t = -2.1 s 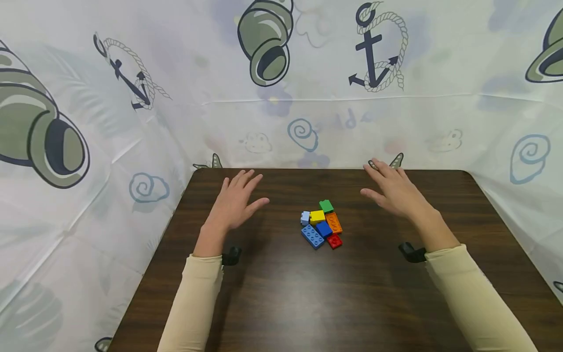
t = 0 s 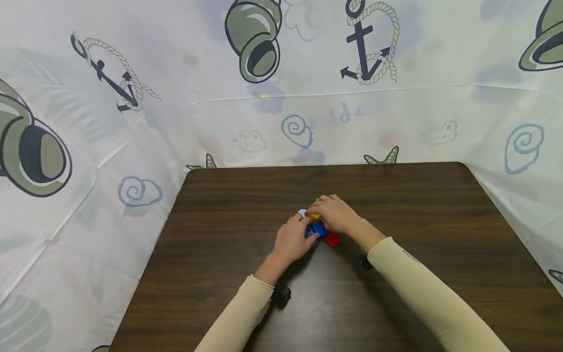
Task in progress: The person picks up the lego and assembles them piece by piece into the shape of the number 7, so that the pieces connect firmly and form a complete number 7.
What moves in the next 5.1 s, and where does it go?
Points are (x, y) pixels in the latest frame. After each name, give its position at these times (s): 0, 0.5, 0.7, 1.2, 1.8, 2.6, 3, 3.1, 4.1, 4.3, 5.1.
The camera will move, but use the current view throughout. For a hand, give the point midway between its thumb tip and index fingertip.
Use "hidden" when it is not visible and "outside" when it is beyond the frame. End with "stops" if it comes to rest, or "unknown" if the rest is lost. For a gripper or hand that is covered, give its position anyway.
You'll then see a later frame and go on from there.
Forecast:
long blue brick: (310, 233) (304, 232) (305, 233) (305, 232) (305, 230) (305, 230) (305, 230) (305, 230) (295, 230) stops
left hand: (309, 227) (304, 232) (307, 229) (307, 231) (306, 231) (304, 230) (304, 230) (303, 230) (310, 212) stops

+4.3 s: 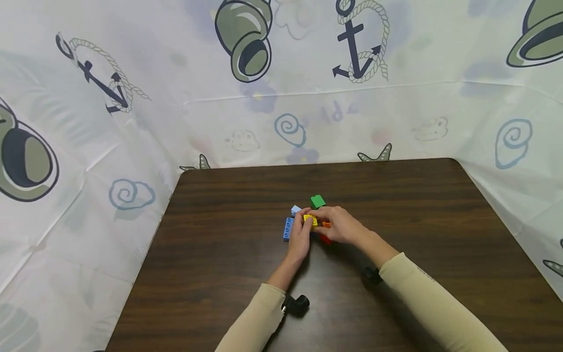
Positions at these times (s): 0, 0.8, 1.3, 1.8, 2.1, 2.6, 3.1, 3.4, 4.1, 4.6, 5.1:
green square brick: (318, 201) (318, 201) (318, 201) (318, 201) (318, 200) (324, 201) (324, 200) (326, 196) (313, 209) (310, 214) (310, 215)
right hand: (303, 222) (303, 222) (318, 203) (311, 198) (307, 199) (311, 200) (316, 195) (319, 192) (306, 208) (303, 214) (304, 216)

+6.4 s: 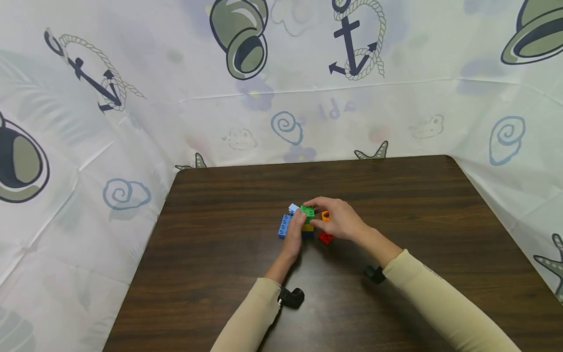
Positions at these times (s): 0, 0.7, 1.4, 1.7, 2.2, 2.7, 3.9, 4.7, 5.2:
long orange brick: (325, 216) (325, 216) (325, 216) (325, 216) (325, 216) (327, 219) (331, 215) (322, 203) (310, 195)
right hand: (301, 215) (301, 215) (301, 215) (301, 215) (301, 214) (320, 213) (325, 216) (320, 203) (306, 200)

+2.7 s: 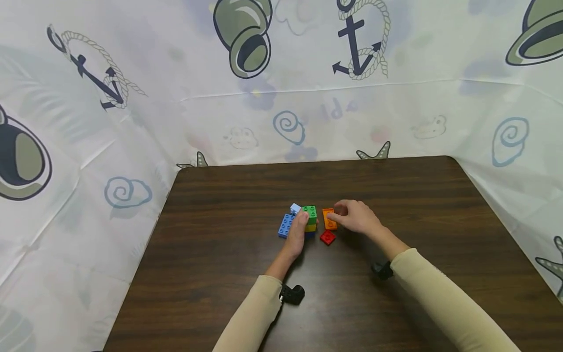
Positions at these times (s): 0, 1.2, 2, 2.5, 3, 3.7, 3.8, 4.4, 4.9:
long orange brick: (330, 219) (333, 216) (325, 203) (313, 195) (304, 208) stops
right hand: (322, 213) (327, 216) (322, 203) (309, 200) (302, 209) stops

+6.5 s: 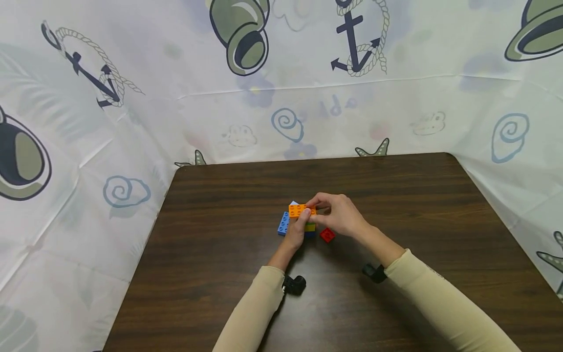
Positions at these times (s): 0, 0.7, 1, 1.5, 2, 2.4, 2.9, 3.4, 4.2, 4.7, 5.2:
red square brick: (327, 236) (327, 236) (327, 235) (329, 238) (326, 249) (309, 259) (272, 244) (279, 218) (284, 212) stops
long blue brick: (284, 224) (284, 224) (284, 224) (284, 224) (284, 224) (284, 224) (284, 224) (288, 219) (299, 250) (303, 243) (294, 204)
left hand: (305, 212) (306, 213) (306, 213) (303, 215) (296, 240) (306, 259) (271, 243) (278, 218) (283, 213) stops
right hand: (302, 213) (316, 218) (318, 234) (319, 238) (316, 249) (301, 258) (282, 252) (271, 248) (295, 256) (300, 244) (291, 207)

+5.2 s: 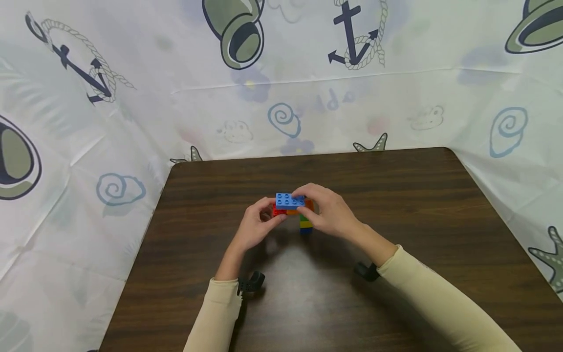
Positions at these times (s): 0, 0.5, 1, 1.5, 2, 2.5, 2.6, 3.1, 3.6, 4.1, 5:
dark blue square brick: (306, 231) (306, 231) (307, 230) (306, 231) (306, 231) (305, 231) (305, 231) (306, 231) (318, 233) (307, 233) (306, 234)
left hand: (278, 210) (276, 209) (278, 207) (273, 197) (274, 195) (273, 194) (273, 194) (275, 196) stops

